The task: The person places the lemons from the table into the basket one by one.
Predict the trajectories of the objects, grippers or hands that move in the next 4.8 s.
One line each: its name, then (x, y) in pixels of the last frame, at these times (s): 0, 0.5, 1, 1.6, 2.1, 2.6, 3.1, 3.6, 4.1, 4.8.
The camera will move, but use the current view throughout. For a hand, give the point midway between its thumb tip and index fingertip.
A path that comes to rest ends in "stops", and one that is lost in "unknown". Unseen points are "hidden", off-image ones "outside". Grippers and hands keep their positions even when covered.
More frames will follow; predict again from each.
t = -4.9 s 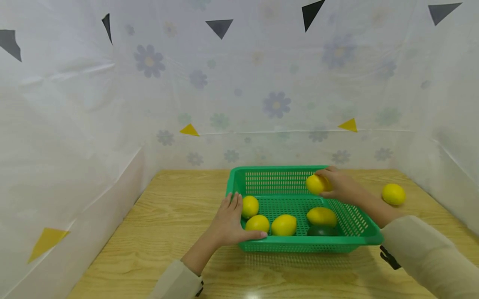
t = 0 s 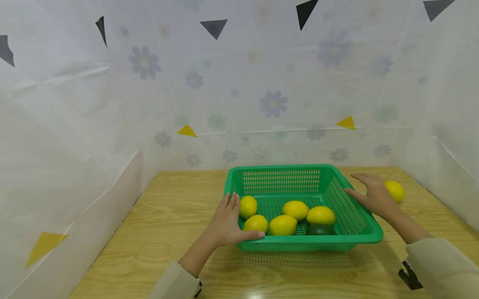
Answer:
right hand: (350, 183) (361, 182) (370, 182) (374, 182) (378, 183) (382, 182) (384, 183) (388, 185) (391, 187) (391, 190)

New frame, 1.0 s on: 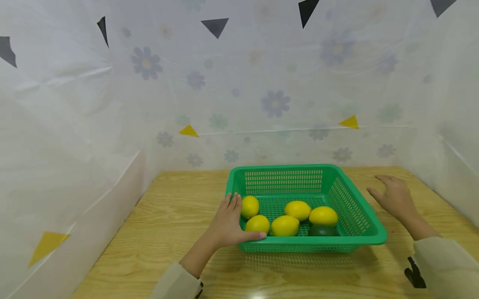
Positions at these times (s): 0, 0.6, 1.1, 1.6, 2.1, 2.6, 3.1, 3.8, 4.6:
right hand: (374, 183) (378, 183) (382, 183) (386, 182) (388, 183) (393, 186) (396, 187) (396, 190) (398, 190)

